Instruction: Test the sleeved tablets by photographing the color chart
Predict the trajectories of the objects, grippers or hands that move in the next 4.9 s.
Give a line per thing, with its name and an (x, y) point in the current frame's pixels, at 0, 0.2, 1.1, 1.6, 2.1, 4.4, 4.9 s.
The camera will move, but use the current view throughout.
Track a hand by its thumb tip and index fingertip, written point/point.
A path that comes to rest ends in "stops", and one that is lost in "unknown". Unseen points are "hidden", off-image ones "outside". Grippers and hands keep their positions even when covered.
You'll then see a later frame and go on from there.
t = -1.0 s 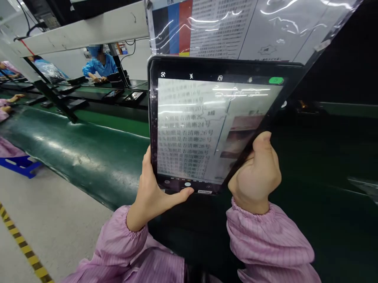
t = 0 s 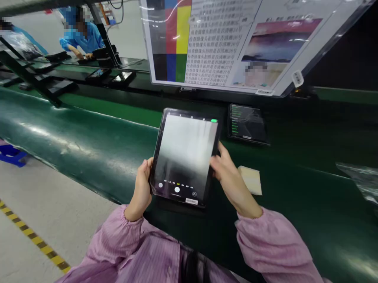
black tablet in clear sleeve: (185, 157) (182, 171) (176, 177) (175, 179) stops
off-white foam block: (250, 180) (250, 180) (240, 177) (214, 169) (210, 170) (287, 198) (287, 198)
left hand: (146, 157)/(162, 159) (152, 168)/(164, 169) (159, 177)/(159, 176) (169, 193)/(153, 169) (172, 197)/(152, 168) (163, 169)/(175, 171) (160, 167)/(171, 169)
right hand: (210, 158)/(215, 138) (195, 193)/(214, 163) (229, 179)/(237, 169) (210, 187)/(218, 174) (206, 187)/(214, 175) unknown

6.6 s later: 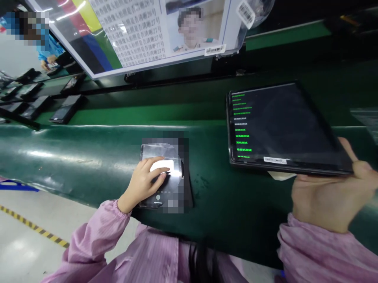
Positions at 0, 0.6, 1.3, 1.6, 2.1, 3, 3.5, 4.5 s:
black tablet in clear sleeve: (162, 176) (160, 174) (167, 99) (157, 102) stops
black tablet in clear sleeve: hidden (253, 125) (244, 131) (176, 156) (151, 167) (149, 163) (152, 162) (155, 163)
left hand: (163, 173)/(168, 170) (155, 204)/(148, 188) (167, 121)/(163, 113) (156, 123)/(158, 117) (143, 146)/(144, 130) (145, 151)/(147, 132) (150, 146)/(147, 131) (148, 151)/(147, 132)

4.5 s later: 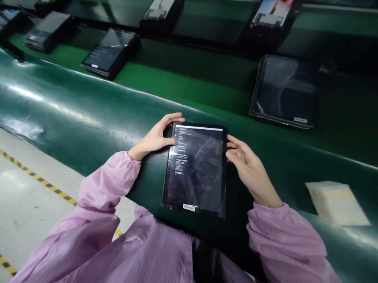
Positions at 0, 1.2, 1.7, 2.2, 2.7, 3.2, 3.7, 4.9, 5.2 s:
black tablet in clear sleeve: (196, 167) (202, 173) (202, 173) (202, 173) (202, 173) (202, 173) (202, 173) (194, 173) (204, 169)
right hand: (225, 150)/(225, 136) (214, 165)/(219, 146) (228, 162)/(224, 155) (220, 166)/(223, 149) (228, 163)/(226, 146) (225, 161)/(224, 144) (229, 157)/(229, 143) (203, 169)/(210, 147) (216, 165)/(230, 143)

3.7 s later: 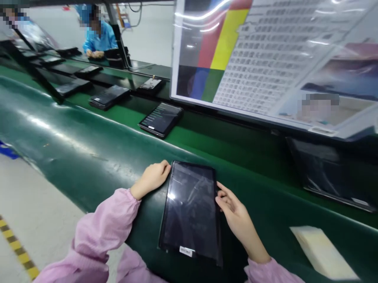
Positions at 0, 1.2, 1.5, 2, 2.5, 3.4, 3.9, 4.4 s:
black tablet in clear sleeve: (190, 211) (187, 209) (195, 202) (251, 175) (296, 168) (287, 162) hidden (272, 190)
left hand: (168, 164)/(167, 170) (167, 167)/(166, 175) (170, 175)/(176, 171) (197, 223)/(163, 163) (202, 241)/(160, 176) (200, 233)/(159, 178) unknown
right hand: (215, 195)/(215, 183) (194, 204)/(199, 185) (204, 199)/(213, 181) (275, 209)/(302, 166) unknown

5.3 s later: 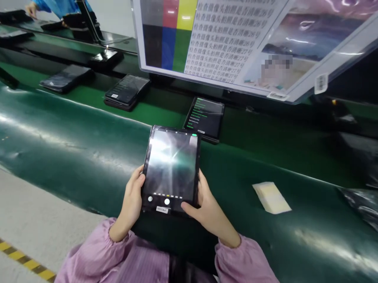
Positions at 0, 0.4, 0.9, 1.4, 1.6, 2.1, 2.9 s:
black tablet in clear sleeve: (171, 170) (165, 180) (165, 178) (166, 178) (166, 178) (163, 179) (163, 179)
black tablet with green test menu: (205, 118) (205, 118) (205, 118) (205, 118) (205, 118) (205, 118) (254, 131)
off-white foam block: (272, 197) (266, 192) (201, 178) (197, 179) (197, 178) (267, 185) (359, 246)
left hand: (142, 172)/(146, 165) (148, 180)/(146, 173) (158, 195)/(144, 171) (160, 202)/(141, 168) (155, 195)/(142, 168) (167, 159)/(174, 148) (185, 158)/(189, 161)
right hand: (182, 199)/(196, 164) (250, 186)/(269, 179) (197, 189)/(206, 170) (192, 189)/(200, 173) (192, 188)/(200, 172) (248, 183)/(256, 171) (246, 151)/(263, 151)

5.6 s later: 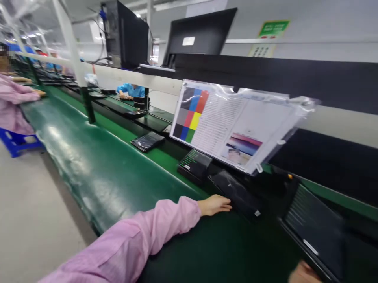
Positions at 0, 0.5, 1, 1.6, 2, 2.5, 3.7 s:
black tablet with green test menu: hidden (262, 224) (204, 255) stops
sleeved tablet with two barcode labels: (196, 164) (200, 167) (203, 165) (207, 168) (203, 167) (159, 193) (159, 207)
left hand: (236, 198)/(234, 199) (187, 180)/(182, 168) (191, 166)/(190, 168) (197, 170)/(196, 173) (187, 168)/(190, 165) (132, 198)/(134, 190) (152, 179)/(153, 171)

